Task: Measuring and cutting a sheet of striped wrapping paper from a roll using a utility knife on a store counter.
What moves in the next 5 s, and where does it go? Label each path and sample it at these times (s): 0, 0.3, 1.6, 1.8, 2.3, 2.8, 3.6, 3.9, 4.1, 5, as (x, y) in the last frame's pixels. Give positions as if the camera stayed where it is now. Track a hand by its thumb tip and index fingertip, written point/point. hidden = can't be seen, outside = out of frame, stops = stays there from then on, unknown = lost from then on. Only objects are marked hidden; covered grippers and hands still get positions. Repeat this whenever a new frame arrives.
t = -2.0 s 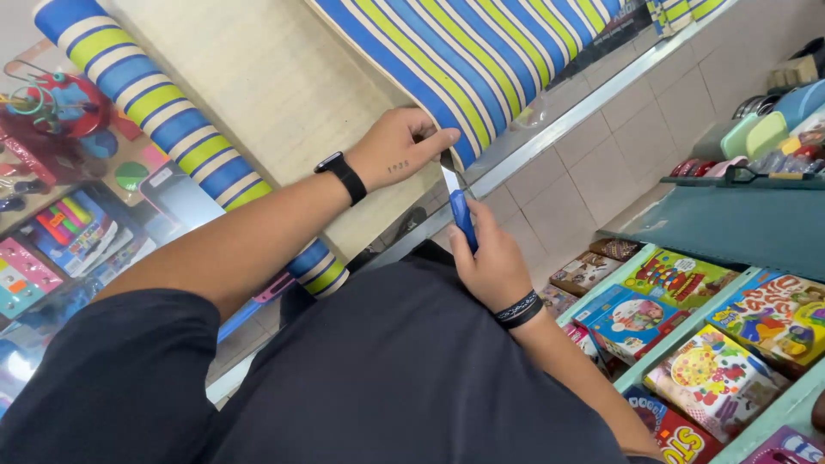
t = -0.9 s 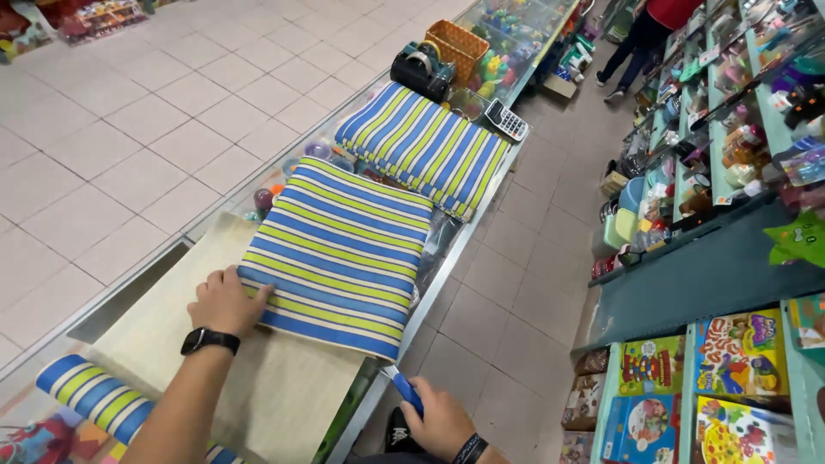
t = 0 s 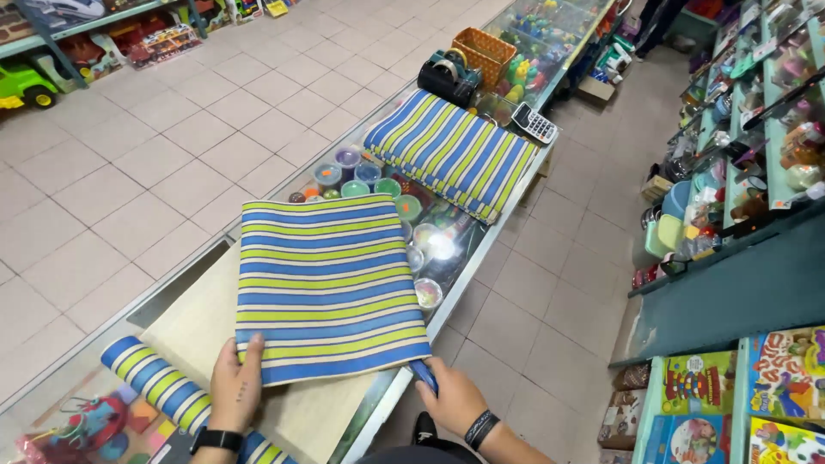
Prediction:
blue-handled utility knife: (423, 372) (434, 363) (451, 338) (460, 335) (463, 320) (463, 317) (467, 307) (468, 304) (463, 302) (459, 295)
folded sheet of striped wrapping paper: (327, 289) (324, 296) (326, 276) (327, 275) (332, 271) (340, 267) (344, 274) stops
left hand: (259, 334)/(262, 333) (267, 357)/(265, 355) (433, 340)/(442, 309) (435, 335)/(443, 303) (439, 325)/(437, 293) (441, 325)/(439, 293) stops
right hand: (418, 385)/(422, 366) (429, 375)/(434, 357) (454, 351)/(456, 334) (466, 350)/(464, 332) (474, 331)/(467, 317) (478, 329)/(468, 317) (482, 315)/(469, 307) (484, 313)/(470, 305) (480, 311)/(468, 304) (475, 302)/(463, 296)

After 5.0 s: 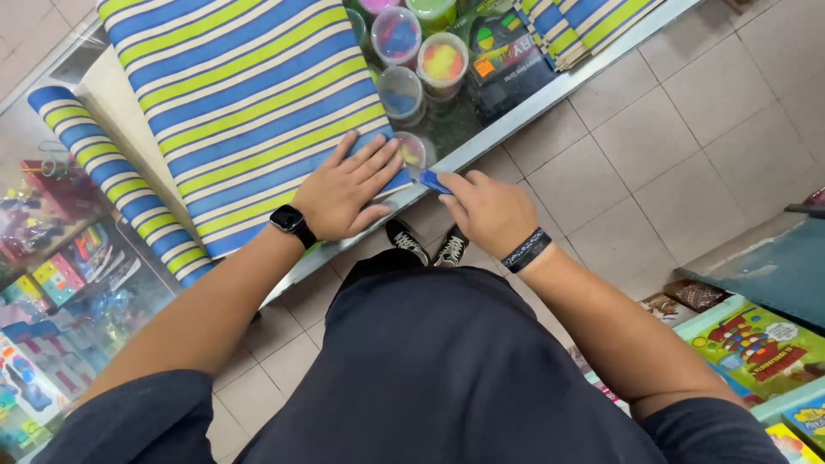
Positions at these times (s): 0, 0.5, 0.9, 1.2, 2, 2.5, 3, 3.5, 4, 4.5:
blue-handled utility knife: (431, 179) (422, 164) (422, 161) (415, 149) (415, 136) (416, 125) (408, 115) (415, 113) (402, 95) (401, 89)
folded sheet of striped wrapping paper: (247, 106) (232, 99) (227, 95) (224, 87) (235, 79) (237, 74) (237, 81) (240, 79) (237, 67) (236, 70)
left hand: (393, 214)/(406, 160) (389, 213)/(399, 155) (391, 167)/(396, 157) (412, 167)/(381, 94) (418, 170)/(376, 81) (419, 172)/(374, 82) (418, 164)/(375, 82) (397, 134)/(371, 77) (406, 133)/(356, 53) (406, 134)/(355, 53)
right hand: (446, 200)/(439, 181) (435, 186)/(433, 167) (427, 177)/(431, 156) (423, 163)/(421, 142) (424, 151)/(421, 125) (425, 139)/(424, 115) (420, 128)/(417, 107) (428, 126)/(426, 105) (412, 112)/(409, 88) (412, 99)/(409, 79)

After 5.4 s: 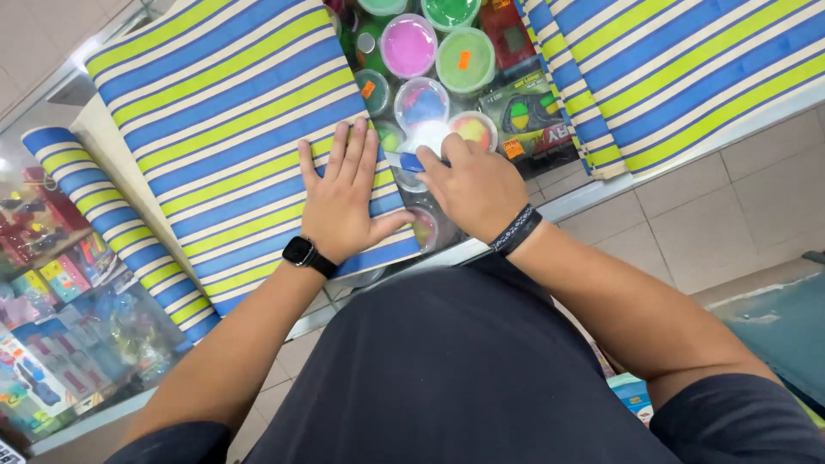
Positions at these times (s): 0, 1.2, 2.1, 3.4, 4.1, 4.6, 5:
blue-handled utility knife: (411, 162) (398, 143) (396, 128) (392, 109) (377, 97) (380, 80) (394, 97)
folded sheet of striped wrapping paper: (249, 148) (247, 135) (248, 138) (250, 133) (246, 130) (248, 131) (249, 145)
left hand: (421, 218)/(378, 131) (408, 209)/(366, 112) (408, 207)/(355, 100) (407, 215)/(357, 100) (407, 213)/(355, 100) (407, 210)/(347, 98) (389, 181)/(330, 97)
right hand: (425, 177)/(423, 150) (412, 154)/(411, 131) (408, 138)/(406, 115) (404, 121)/(403, 96) (388, 111)/(390, 80) (390, 94)/(390, 64) (404, 112)/(405, 83)

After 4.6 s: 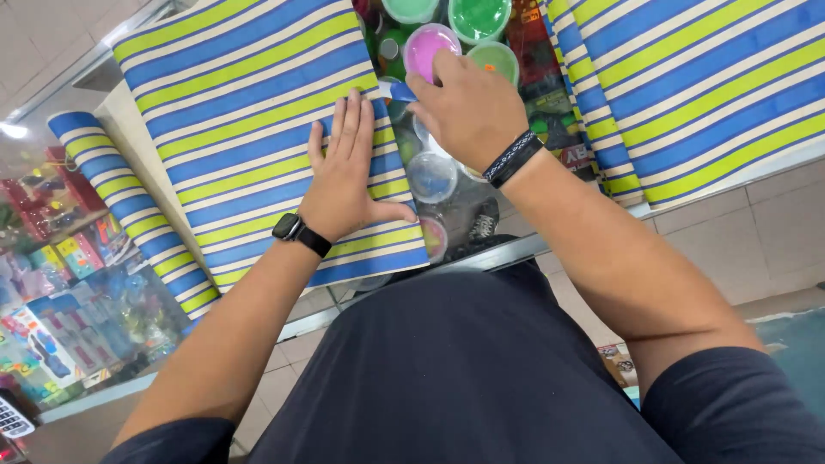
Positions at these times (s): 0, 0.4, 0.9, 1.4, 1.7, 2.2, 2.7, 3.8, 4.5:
blue-handled utility knife: (402, 92) (415, 109) (403, 97) (385, 99) (387, 90) (400, 114) (410, 176) (417, 184) (423, 180)
folded sheet of striped wrapping paper: (268, 135) (269, 150) (273, 161) (267, 168) (265, 169) (272, 169) (277, 167) (261, 166) (240, 188)
left hand: (419, 222)/(368, 107) (404, 193)/(351, 107) (404, 198)/(356, 115) (399, 150)/(325, 95) (364, 149)/(321, 96) (366, 151)/(319, 103) (396, 144)/(330, 94) (331, 139)/(314, 59) (133, 198)/(16, 137)
right hand: (412, 105)/(413, 76) (424, 125)/(427, 96) (413, 110)/(412, 84) (393, 111)/(392, 83) (391, 99)/(390, 72) (412, 123)/(409, 105) (424, 185)/(416, 166) (428, 194)/(431, 178) (434, 192)/(432, 169)

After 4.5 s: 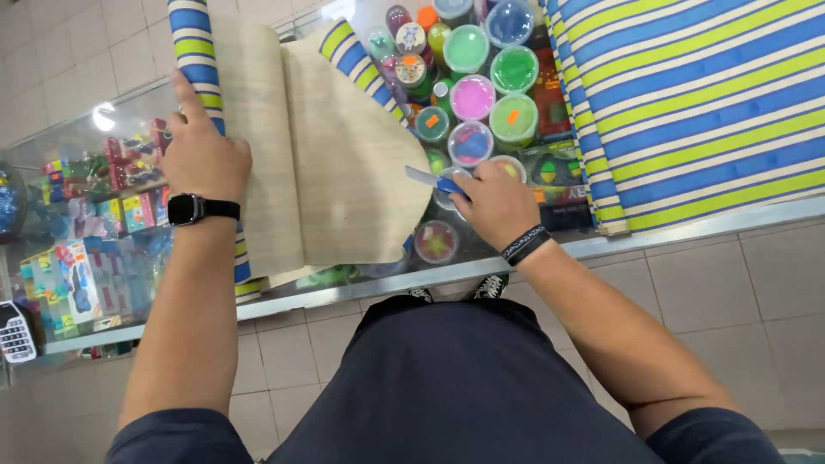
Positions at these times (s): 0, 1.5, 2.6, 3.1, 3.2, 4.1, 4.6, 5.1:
blue-handled utility knife: (447, 186) (447, 248) (446, 233) (524, 216) (534, 211) (549, 177) (547, 181) (548, 185)
folded sheet of striped wrapping paper: (303, 157) (326, 152) (315, 153) (350, 164) (353, 165) (378, 151) (385, 154) (388, 158)
left hand: (226, 141)/(173, 74) (420, 136)/(413, 129) (408, 131)/(412, 122) (468, 138)/(455, 113) (481, 172)/(483, 141) (481, 177)/(513, 164) (491, 167)/(497, 182) (491, 173)/(497, 185)
right hand: (454, 197)/(456, 179) (443, 259)/(462, 243) (422, 254)/(442, 238) (490, 223)/(507, 216) (499, 215)/(516, 208) (515, 195)/(525, 187) (526, 199)/(530, 187) (528, 201)/(528, 190)

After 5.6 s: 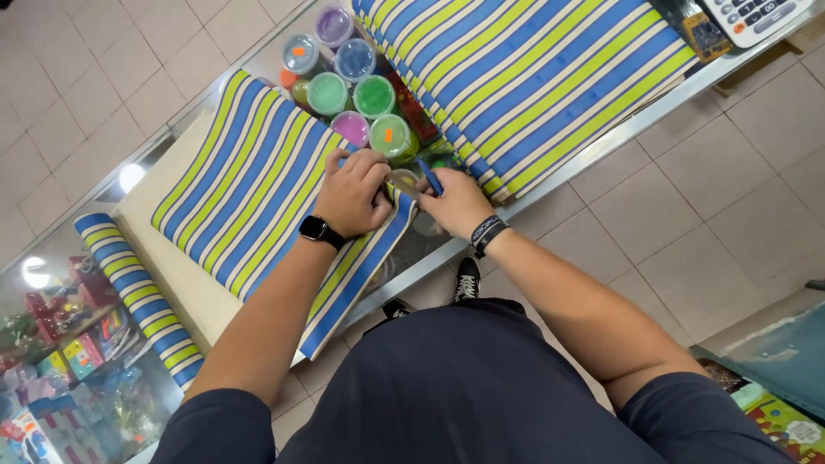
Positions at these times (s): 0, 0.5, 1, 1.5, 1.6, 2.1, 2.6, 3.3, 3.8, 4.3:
folded sheet of striped wrapping paper: (281, 210) (283, 213) (284, 216) (285, 221) (285, 221) (289, 225) (287, 223) (288, 223) (291, 220) (281, 219)
left hand: (377, 192)/(384, 179) (350, 187)/(361, 184) (363, 204)/(367, 181) (359, 221)/(369, 179) (360, 219)/(372, 180) (379, 215)/(382, 204) (376, 204)/(382, 215) (399, 221)/(395, 206) (401, 186)/(401, 182) (404, 186)/(404, 182)

